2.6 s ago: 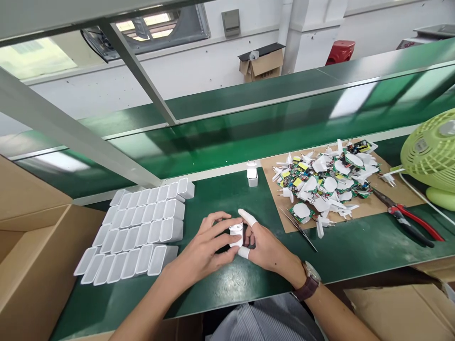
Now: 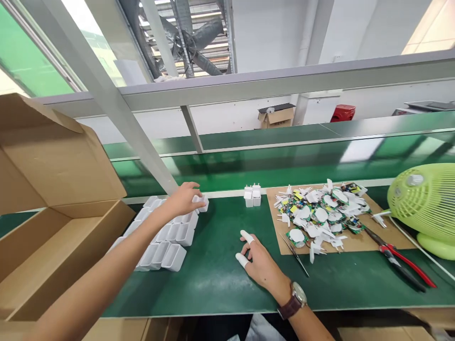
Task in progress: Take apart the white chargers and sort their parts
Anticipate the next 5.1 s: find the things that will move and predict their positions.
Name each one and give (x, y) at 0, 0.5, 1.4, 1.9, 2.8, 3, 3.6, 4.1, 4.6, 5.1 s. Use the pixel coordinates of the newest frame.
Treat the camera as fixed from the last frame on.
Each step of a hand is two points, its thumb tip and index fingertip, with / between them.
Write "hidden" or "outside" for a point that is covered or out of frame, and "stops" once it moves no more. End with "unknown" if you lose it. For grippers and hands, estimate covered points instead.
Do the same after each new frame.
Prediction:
white charger shell: (201, 203) (232, 237) (227, 239) (230, 239) (232, 242) stops
circuit board with plug cap: hidden hidden (251, 247) (257, 250) (249, 254) (246, 249) (234, 245) (232, 243) stops
left hand: (209, 203)/(201, 200) (230, 242)/(227, 247) (227, 247)/(229, 248) (228, 248)/(231, 250) (229, 255)/(233, 226) (229, 257)/(232, 225) (233, 257)/(232, 225) stops
right hand: (241, 257)/(238, 232) (301, 208)/(293, 197) (245, 240)/(250, 228) (271, 258)/(255, 232) (261, 262)/(248, 241) (260, 256)/(249, 239) (248, 255)/(233, 233) (246, 253)/(231, 230) (245, 250)/(231, 225) (245, 248)/(233, 227)

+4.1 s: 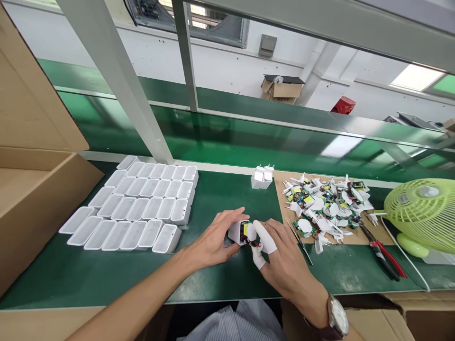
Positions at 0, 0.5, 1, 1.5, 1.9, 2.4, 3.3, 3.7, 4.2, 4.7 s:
circuit board with plug cap: (250, 233) (248, 230) (249, 230) (247, 231) (243, 235) (234, 222) (238, 227) (237, 228) hidden hidden
left hand: (237, 241)/(244, 209) (239, 241)/(244, 207) (240, 241)/(244, 208) (237, 242)/(244, 210) (238, 245)/(245, 212) (239, 232)/(233, 198) (242, 237)/(242, 218) (242, 238)/(242, 218) (247, 245)/(237, 211) (249, 253)/(239, 212)
right hand: (262, 243)/(253, 219) (262, 240)/(254, 214) (263, 239)/(255, 215) (264, 242)/(254, 217) (252, 240)/(251, 217) (252, 238)/(240, 226) (250, 235)/(243, 224) (251, 236)/(244, 223) (251, 228)/(240, 227) (251, 230)/(246, 221)

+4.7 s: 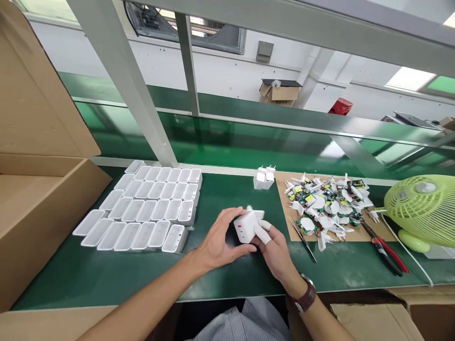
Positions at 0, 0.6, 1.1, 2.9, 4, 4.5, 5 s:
white charger shell: (246, 227) (254, 230) (256, 215) (253, 178) stops
white charger shell: (175, 239) (175, 239) (175, 239) hidden (241, 222) (239, 218) (241, 230)
left hand: (254, 251)/(244, 210) (257, 239)/(258, 232) (255, 221)/(256, 217) unknown
right hand: (255, 228)/(250, 220) (248, 243)/(255, 209) (247, 240)/(258, 209) (320, 212)/(312, 206) (275, 244)/(271, 220) (275, 239)/(271, 218) (276, 238)/(275, 218)

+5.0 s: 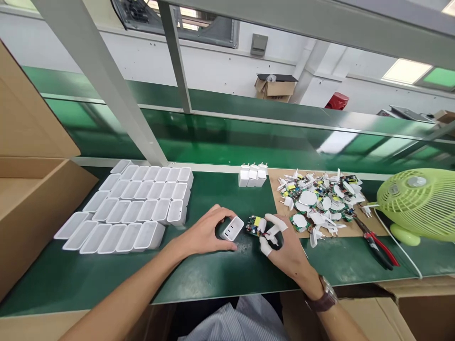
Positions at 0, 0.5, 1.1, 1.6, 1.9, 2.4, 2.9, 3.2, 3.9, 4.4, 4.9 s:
circuit board with plug cap: (258, 226) (243, 232) (241, 229) (240, 228) (240, 228) (233, 218) (231, 219) (238, 221) (231, 223) (230, 219) hidden
left hand: (236, 249)/(236, 221) (239, 240)/(233, 219) (238, 237)/(233, 218) (239, 238)/(233, 216) (240, 241)/(234, 218) (231, 223)/(236, 204) (232, 233)/(227, 198) (235, 235)/(234, 207) (228, 225)/(233, 218) (231, 229)/(232, 212) (244, 249)/(235, 213)
right hand: (267, 237)/(265, 216) (256, 245)/(250, 221) (254, 242)/(247, 215) (254, 241)/(246, 213) (250, 240)/(243, 213) (243, 241)/(234, 229) (246, 236)/(234, 224) (247, 239)/(232, 226) (245, 242)/(239, 223) (241, 237)/(233, 222) (245, 225)/(238, 223)

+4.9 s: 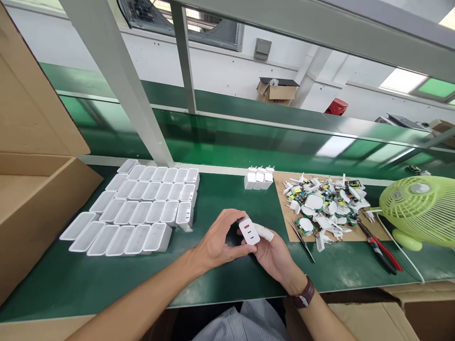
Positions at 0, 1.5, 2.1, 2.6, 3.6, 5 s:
white charger shell: (249, 231) (248, 209) (244, 175) stops
white charger shell: (185, 214) (185, 214) (185, 214) (185, 214) (185, 207) (238, 216)
left hand: (255, 252)/(247, 216) (250, 215)/(249, 212) (255, 181)/(244, 174) (188, 207)/(185, 200) (188, 212)/(181, 216) (299, 232)/(300, 213)
right hand: (256, 227)/(247, 226) (244, 244)/(253, 213) (264, 196)/(271, 174) (337, 209)/(329, 191) (325, 202)/(322, 180) (355, 205)/(352, 187)

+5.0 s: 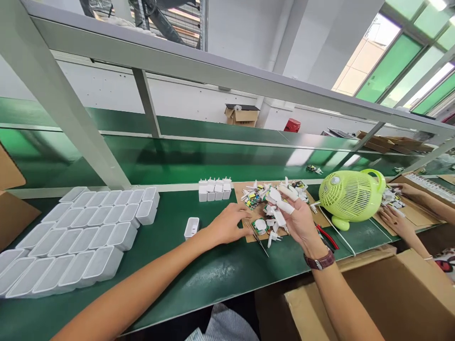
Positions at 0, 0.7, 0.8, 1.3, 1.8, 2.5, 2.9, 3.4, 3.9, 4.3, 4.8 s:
white charger shell: (191, 228) (191, 228) (191, 228) (191, 228) (191, 231) (191, 233) (185, 222) stops
circuit board with plug cap: hidden (266, 224) (264, 222) (210, 225) (205, 234) (207, 205) (199, 216) (194, 218) stops
left hand: (250, 234)/(252, 218) (263, 219)/(262, 219) (264, 219)/(263, 205) (215, 229)/(216, 218) (216, 248)/(214, 215) (196, 250)/(197, 213) (191, 233)/(183, 205) stops
right hand: (277, 202)/(280, 189) (292, 206)/(287, 196) (288, 208)/(282, 198) (263, 241)/(258, 222) (219, 246)/(217, 212) (212, 214)/(209, 195) (208, 224)/(203, 203) (203, 228)/(196, 208) stops

